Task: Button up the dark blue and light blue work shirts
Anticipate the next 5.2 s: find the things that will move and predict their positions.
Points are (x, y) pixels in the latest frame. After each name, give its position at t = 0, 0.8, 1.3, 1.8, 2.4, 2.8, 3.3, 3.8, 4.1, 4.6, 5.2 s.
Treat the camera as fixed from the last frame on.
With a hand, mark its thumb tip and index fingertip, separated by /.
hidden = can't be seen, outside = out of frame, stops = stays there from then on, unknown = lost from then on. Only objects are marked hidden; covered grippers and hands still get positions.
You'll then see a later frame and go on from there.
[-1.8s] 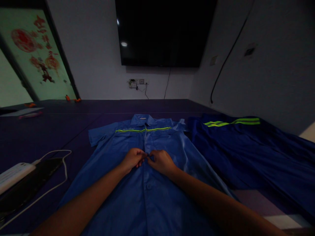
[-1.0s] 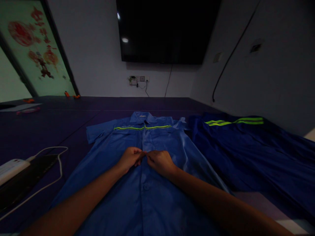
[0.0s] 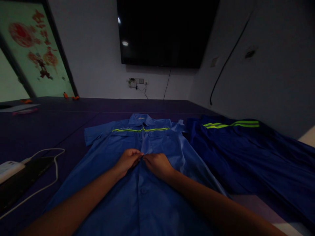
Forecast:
left hand: (145, 153)/(141, 159) (145, 154)/(142, 160) (145, 153)/(141, 162) (144, 152)/(141, 160) (149, 159)/(143, 169) (150, 191)/(144, 190) (150, 187)/(141, 193) (151, 185)/(139, 194) (151, 187)/(141, 194) (150, 183)/(140, 194) (150, 182)/(142, 192)
right hand: (145, 160)/(143, 161) (146, 158)/(147, 158) (146, 158)/(147, 158) (147, 158)/(148, 159) (152, 160)/(150, 159) (150, 185)/(152, 187) (145, 202)/(145, 197) (146, 197)/(150, 199) (146, 197)/(151, 199) (146, 197)/(150, 199) (146, 195)/(146, 196)

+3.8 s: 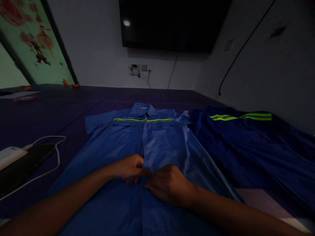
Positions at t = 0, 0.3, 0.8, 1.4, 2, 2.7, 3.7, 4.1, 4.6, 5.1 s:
left hand: (154, 175)/(141, 183) (153, 177)/(143, 183) (153, 173)/(142, 183) (153, 172)/(144, 181) (153, 167)/(145, 179) (152, 177)/(141, 184) (153, 174)/(141, 181) (153, 172)/(135, 177) outside/(142, 234) (153, 198)/(146, 197)
right hand: (148, 186)/(152, 188) (149, 187)/(153, 188) (148, 186)/(152, 187) (148, 184)/(148, 185) (147, 181)/(148, 182) (148, 183)/(159, 180) (147, 181)/(157, 180) (149, 197)/(161, 192) outside outside/(154, 230)

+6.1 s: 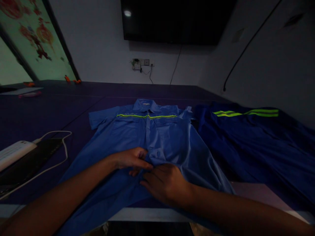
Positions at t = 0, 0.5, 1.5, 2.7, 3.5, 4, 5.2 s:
left hand: (154, 171)/(148, 170) (153, 174)/(141, 178) (153, 167)/(139, 173) (145, 134)/(144, 140) (145, 116)/(143, 115) (146, 116)/(148, 116) (145, 114)/(147, 114)
right hand: (144, 185)/(149, 183) (148, 182)/(149, 185) (143, 194)/(150, 179) (148, 109)/(148, 115) (150, 114)/(150, 114) (151, 116)/(149, 113) (150, 113)/(148, 114)

